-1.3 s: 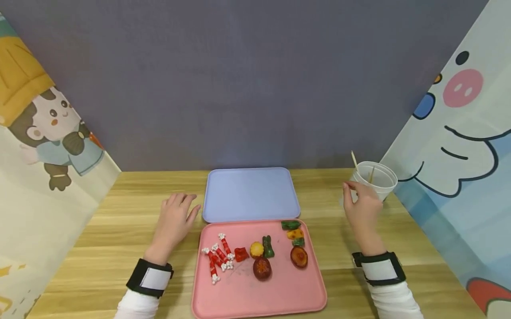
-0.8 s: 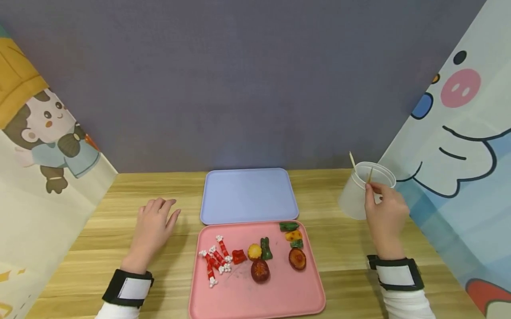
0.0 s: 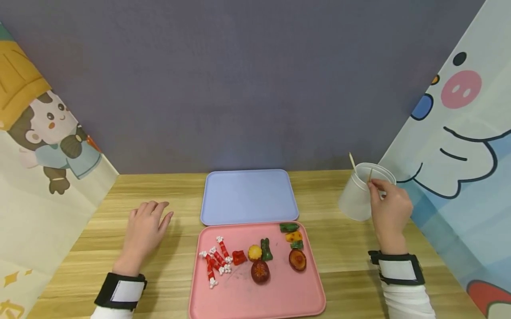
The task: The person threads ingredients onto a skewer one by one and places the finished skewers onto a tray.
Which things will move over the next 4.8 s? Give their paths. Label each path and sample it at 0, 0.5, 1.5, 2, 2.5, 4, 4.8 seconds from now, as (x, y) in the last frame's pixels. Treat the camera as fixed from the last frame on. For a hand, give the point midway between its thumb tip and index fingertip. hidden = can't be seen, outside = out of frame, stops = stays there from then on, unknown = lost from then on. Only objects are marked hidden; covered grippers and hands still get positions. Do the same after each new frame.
wooden skewer: (369, 183) (369, 182) (383, 183) (382, 186) (346, 187) (287, 183) (277, 188)
left hand: (169, 210) (171, 210) (202, 197) (219, 191) (246, 186) (286, 197) (289, 198)
right hand: (376, 182) (379, 181) (406, 175) (414, 183) (358, 185) (304, 193) (302, 217)

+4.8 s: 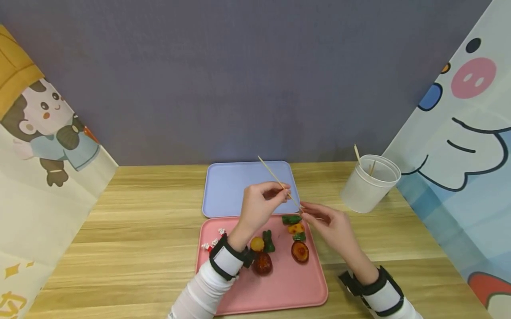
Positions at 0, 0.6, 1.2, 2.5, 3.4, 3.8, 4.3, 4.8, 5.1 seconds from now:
wooden skewer: (280, 182) (284, 186) (299, 189) (326, 189) (321, 190) (312, 186) (298, 186) (289, 192) (284, 192)
brown toy mushroom cap with orange center: (299, 252) (299, 252) (299, 252) (299, 252) (303, 256) (284, 232) (264, 210) (246, 189) (241, 183)
left hand: (293, 192) (297, 195) (300, 236) (306, 256) (302, 257) (290, 238) (267, 213) (251, 192) (246, 184)
right hand: (305, 210) (309, 215) (324, 217) (351, 217) (347, 217) (340, 213) (328, 210) (323, 212) (319, 211)

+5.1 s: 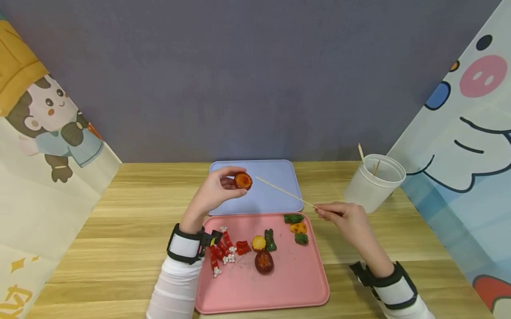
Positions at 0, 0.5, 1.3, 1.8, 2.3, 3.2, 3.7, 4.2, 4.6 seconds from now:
wooden skewer: (287, 191) (280, 186) (280, 187) (279, 185) (279, 185) (277, 187) stops
brown toy mushroom cap with orange center: (243, 182) (238, 170) (244, 172) (250, 173) (257, 177) (271, 185) (280, 191) (287, 197) (292, 200)
left hand: (248, 182) (240, 170) (246, 171) (251, 174) (257, 177) (273, 186) (282, 193) (289, 198) (294, 201)
right hand: (321, 211) (316, 204) (314, 204) (314, 203) (314, 203) (312, 205) (310, 207) stops

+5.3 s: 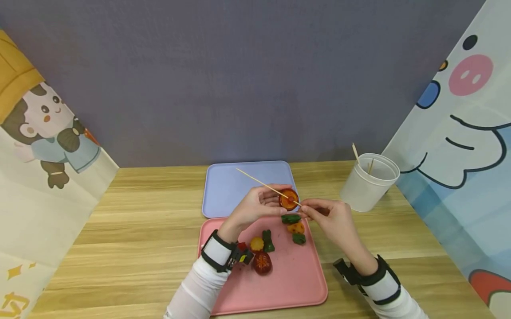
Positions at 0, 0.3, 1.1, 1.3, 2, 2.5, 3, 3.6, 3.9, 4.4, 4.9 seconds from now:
wooden skewer: (271, 188) (273, 187) (294, 185) (300, 185) (314, 187) (315, 187) (313, 186) (313, 187) (312, 186) (308, 180) (303, 178)
brown toy mushroom cap with orange center: (289, 199) (290, 200) (312, 197) (318, 197) (330, 200) (330, 199) (329, 200) (328, 199) (327, 199) (324, 194) (320, 191)
small green toy pepper piece: (299, 238) (299, 238) (299, 238) (299, 238) (299, 238) (299, 238) hidden hidden hidden (296, 226) (282, 199)
left hand: (291, 200) (290, 200) (298, 215) (302, 219) (307, 240) (303, 241) (301, 239) (299, 242) (299, 242) (301, 230) (288, 205)
right hand: (304, 207) (306, 206) (329, 204) (333, 205) (346, 208) (346, 208) (346, 207) (345, 207) (344, 206) (340, 201) (336, 198)

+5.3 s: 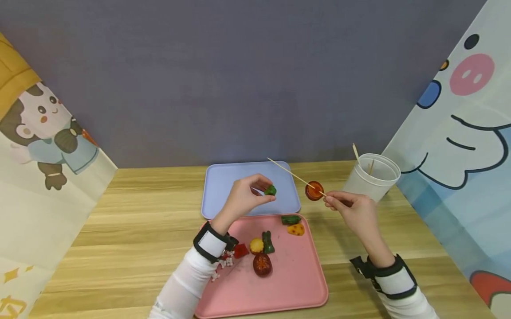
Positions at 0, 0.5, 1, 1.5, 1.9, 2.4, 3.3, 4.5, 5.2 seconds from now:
wooden skewer: (298, 178) (291, 176) (282, 178) (277, 183) (275, 186) stops
brown toy mushroom cap with orange center: (315, 191) (308, 190) (300, 191) (297, 195) (295, 197) (295, 197) (295, 198) (298, 199) (292, 200)
small green toy pepper piece: (271, 191) (259, 178) (241, 167) (235, 164) (236, 165) (237, 165) (238, 166) (244, 168) (266, 179)
left hand: (277, 193) (261, 180) (242, 166) (233, 164) (234, 164) (234, 165) (236, 165) (245, 170) (263, 179)
right hand: (331, 197) (324, 196) (317, 197) (314, 201) (312, 203) (312, 203) (313, 203) (313, 204) (309, 207)

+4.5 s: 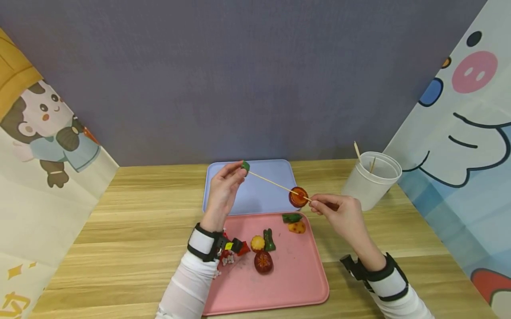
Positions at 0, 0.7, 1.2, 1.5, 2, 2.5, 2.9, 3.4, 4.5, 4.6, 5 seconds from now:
wooden skewer: (277, 184) (275, 187) (275, 188) (275, 188) (275, 189) (273, 190) (273, 189) (283, 185) (310, 187) stops
brown toy mushroom cap with orange center: (299, 197) (293, 198) (294, 199) (294, 200) (294, 201) (291, 202) (291, 201) (301, 198) (326, 199) stops
small green toy pepper piece: (245, 167) (267, 177) (272, 182) (274, 183) (276, 186) (281, 190) (282, 189) (289, 190) (316, 191) stops
left hand: (246, 168) (265, 177) (273, 182) (275, 183) (278, 186) (284, 190) (283, 190) (286, 200) (304, 232) stops
right hand: (314, 202) (310, 205) (310, 205) (310, 205) (310, 206) (307, 207) (307, 207) (317, 203) (343, 206) stops

